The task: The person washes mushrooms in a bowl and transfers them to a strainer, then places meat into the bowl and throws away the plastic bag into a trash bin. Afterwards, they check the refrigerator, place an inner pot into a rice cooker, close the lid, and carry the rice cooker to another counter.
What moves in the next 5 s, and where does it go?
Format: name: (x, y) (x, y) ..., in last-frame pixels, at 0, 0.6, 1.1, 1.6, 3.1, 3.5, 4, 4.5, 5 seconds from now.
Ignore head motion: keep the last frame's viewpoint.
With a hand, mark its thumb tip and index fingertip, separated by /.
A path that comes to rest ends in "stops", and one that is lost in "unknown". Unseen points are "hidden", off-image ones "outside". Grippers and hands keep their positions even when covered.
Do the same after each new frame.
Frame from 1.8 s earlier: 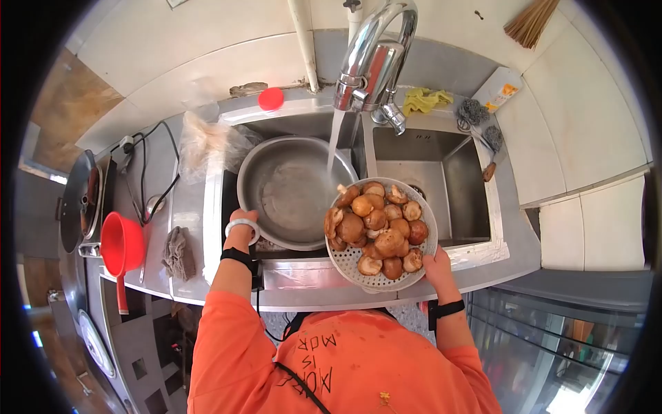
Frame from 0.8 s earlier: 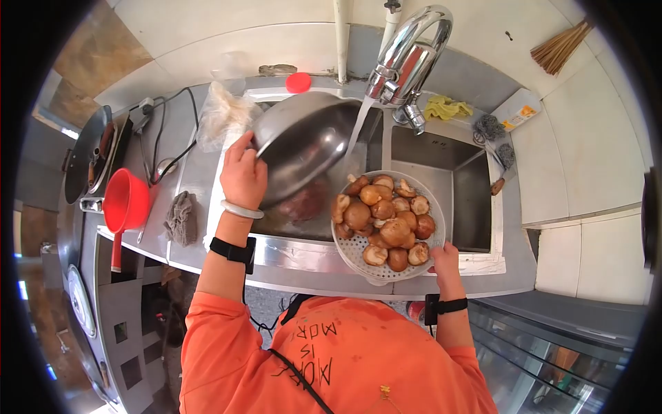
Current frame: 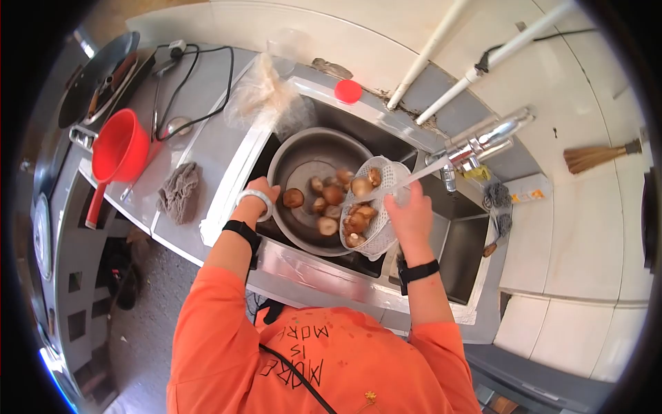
white plastic strainer: (374, 207) (389, 217) (399, 225) (454, 264) (467, 302) stops
bunch of brown mushrooms: (341, 204) (334, 205) (324, 205) (338, 204) (348, 180) (349, 180) (352, 181) (339, 186) (334, 194)
left hand: (279, 187)/(266, 187) (269, 185)/(267, 187) (240, 196)/(241, 193) (318, 179)/(316, 176) (385, 176)/(385, 187) (383, 183)/(383, 191) (383, 190)/(383, 187) (347, 226)/(356, 215) (336, 213)/(339, 209)
right hand: (389, 199)/(413, 179) (410, 205)/(427, 190) (437, 218)/(453, 204) (490, 298)/(489, 290) (383, 202)/(389, 196) (384, 200)/(385, 196) (389, 213)/(389, 208) (379, 249)/(381, 238) (382, 249)/(382, 241)

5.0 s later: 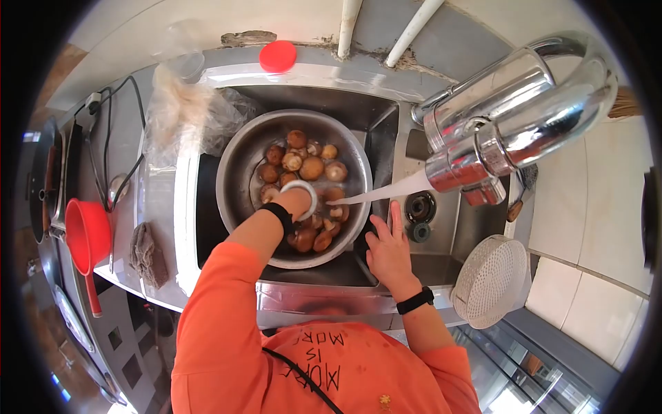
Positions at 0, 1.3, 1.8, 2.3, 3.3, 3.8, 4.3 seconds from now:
stainless steel bowl: (294, 188) (286, 197) (304, 251) (351, 274) (375, 294) (376, 275) (378, 279)
bunch of brown mushrooms: (305, 188) (304, 193) (310, 228) (356, 258) (376, 286) (392, 270) (384, 273)
chrome swivel faucet: (509, 119) (509, 119) (509, 119) (509, 119) (555, 151) (547, 154) (547, 154)
left hand: (316, 206)/(320, 197) (232, 219)/(231, 214) (225, 294)/(229, 282) (270, 309)/(273, 305) (274, 307)/(249, 274) (412, 270)/(404, 217) (423, 273)/(428, 242)
right hand: (375, 250)/(373, 241) (402, 246)/(403, 231) (409, 265)/(414, 255) (436, 276)/(442, 265) (542, 286)/(568, 268) (442, 311)/(473, 280) (444, 313)/(477, 282)

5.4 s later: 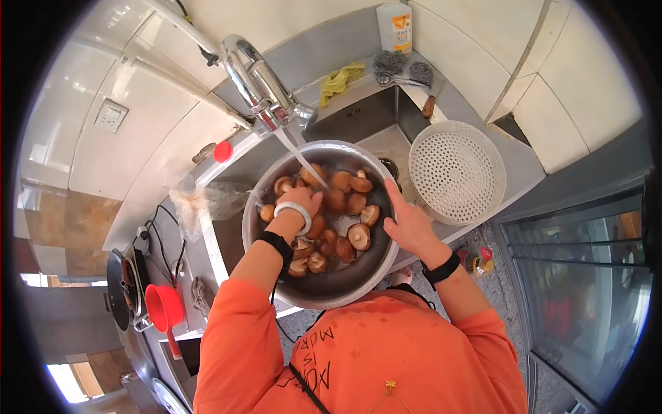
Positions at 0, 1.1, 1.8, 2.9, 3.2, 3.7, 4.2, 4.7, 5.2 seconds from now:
white plastic strainer: (456, 173) (456, 173) (456, 173) (456, 173) (456, 172) (467, 171) (394, 158) (410, 160) (381, 160)
bunch of brown mushrooms: (323, 218) (340, 216) (331, 216) (326, 224) (316, 223) (321, 220) (313, 244) (341, 242) (304, 237)
left hand: (322, 206)/(312, 191) (354, 266)/(359, 223) (337, 224)/(332, 195) (375, 217)/(370, 182) (366, 234)/(364, 209) (350, 237)/(347, 219) (318, 160)/(316, 140) (329, 213)/(320, 190) (291, 152)/(303, 144)
right hand: (390, 220)/(392, 179) (394, 215)/(389, 178) (391, 215)/(385, 192) (399, 213)/(404, 184) (481, 200)/(499, 187) (501, 206)/(503, 194) (454, 171)/(457, 142) (466, 183)/(467, 162) (433, 176)/(437, 148)

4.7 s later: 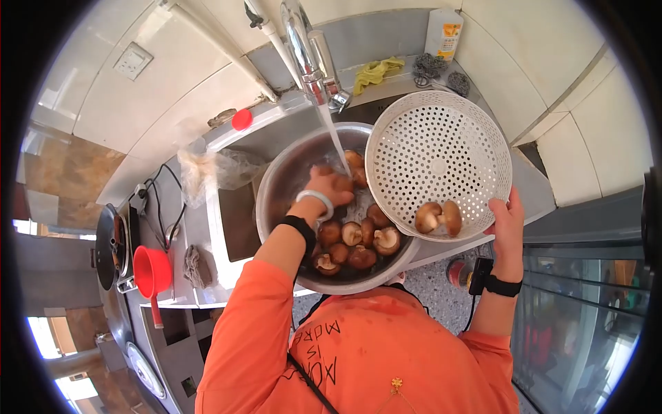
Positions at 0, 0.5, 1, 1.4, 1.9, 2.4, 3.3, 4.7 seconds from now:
white plastic strainer: (439, 166) (409, 160) (455, 168) (466, 177) (469, 178) (472, 181) (486, 185) (480, 152)
bunch of brown mushrooms: (353, 233) (332, 223) (342, 210) (344, 205) (350, 210) (348, 207) (347, 206) (450, 153)
left hand: (347, 202)/(341, 177) (341, 131)/(349, 126) (351, 196)/(352, 178) (333, 118)/(348, 109) (370, 182)/(366, 169) (353, 197)/(359, 183) (343, 194)/(352, 185) (406, 84)/(424, 87)
right hand: (494, 200)/(497, 180) (465, 187)/(472, 160) (504, 210)/(509, 189) (513, 224)/(518, 203) (513, 229)/(519, 207) (514, 233)/(522, 210) (516, 234)/(525, 219) (520, 202)/(531, 184)

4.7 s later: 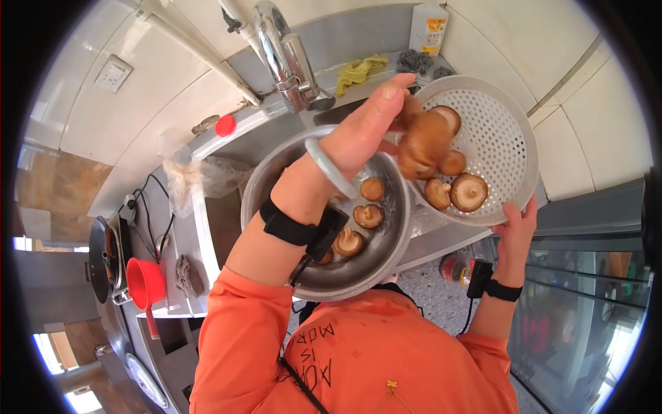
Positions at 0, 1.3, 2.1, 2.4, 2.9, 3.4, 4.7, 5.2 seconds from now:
white plastic strainer: (468, 151) (452, 158) (452, 168) (443, 171) (442, 172) (437, 167) (438, 172) (440, 175)
bunch of brown mushrooms: (434, 155) (434, 170) (435, 179) (428, 182) stops
left hand: (383, 87)/(405, 88) (384, 124)/(372, 108) (332, 193)/(327, 171) (369, 138)/(355, 114) (330, 283)/(338, 257) (358, 193)/(367, 186) (352, 130)/(356, 123) (348, 217)/(354, 201)
right hand: (510, 203)/(521, 183) (502, 209)/(506, 185) (501, 219)/(506, 195) (494, 220)/(500, 195) (491, 222)/(497, 195) (489, 217)/(496, 188) (486, 224)/(495, 196) (487, 225)/(495, 198)

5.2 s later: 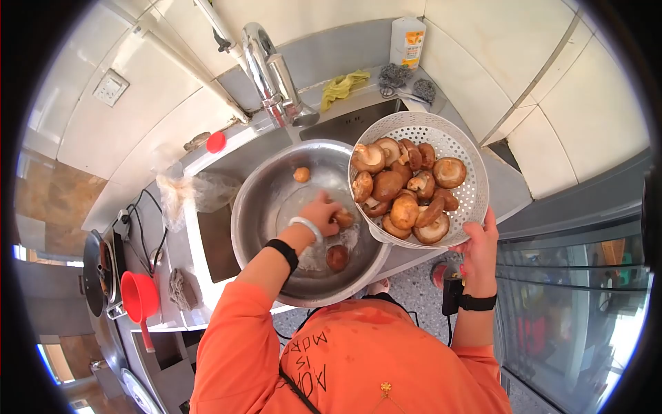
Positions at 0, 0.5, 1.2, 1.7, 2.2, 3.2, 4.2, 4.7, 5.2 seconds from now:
stainless steel bowl: (313, 223) (313, 223) (313, 223) (313, 223) (312, 222) (351, 183) (315, 216) (267, 215) (263, 211)
white plastic strainer: (419, 180) (406, 180) (406, 180) (399, 173) (469, 178) (467, 189) stops
bunch of brown mushrooms: (407, 190) (397, 186) (397, 186) (392, 181) (463, 178) (463, 185) stops
left hand: (334, 226)/(340, 211) (351, 146)/(358, 123) (334, 283)/(333, 274) (342, 176)/(331, 131) (260, 268)/(266, 268) (302, 160)/(302, 173) (215, 249)/(246, 246) (232, 271)/(230, 259) (238, 248)/(244, 252)
right hand: (468, 224)/(474, 198) (459, 222)/(466, 192) (459, 218)/(463, 189) (456, 208)/(459, 179) (502, 215)/(508, 198) (452, 226)/(457, 199) (389, 234)/(389, 228) (436, 218)/(443, 196) (491, 228)/(490, 219)

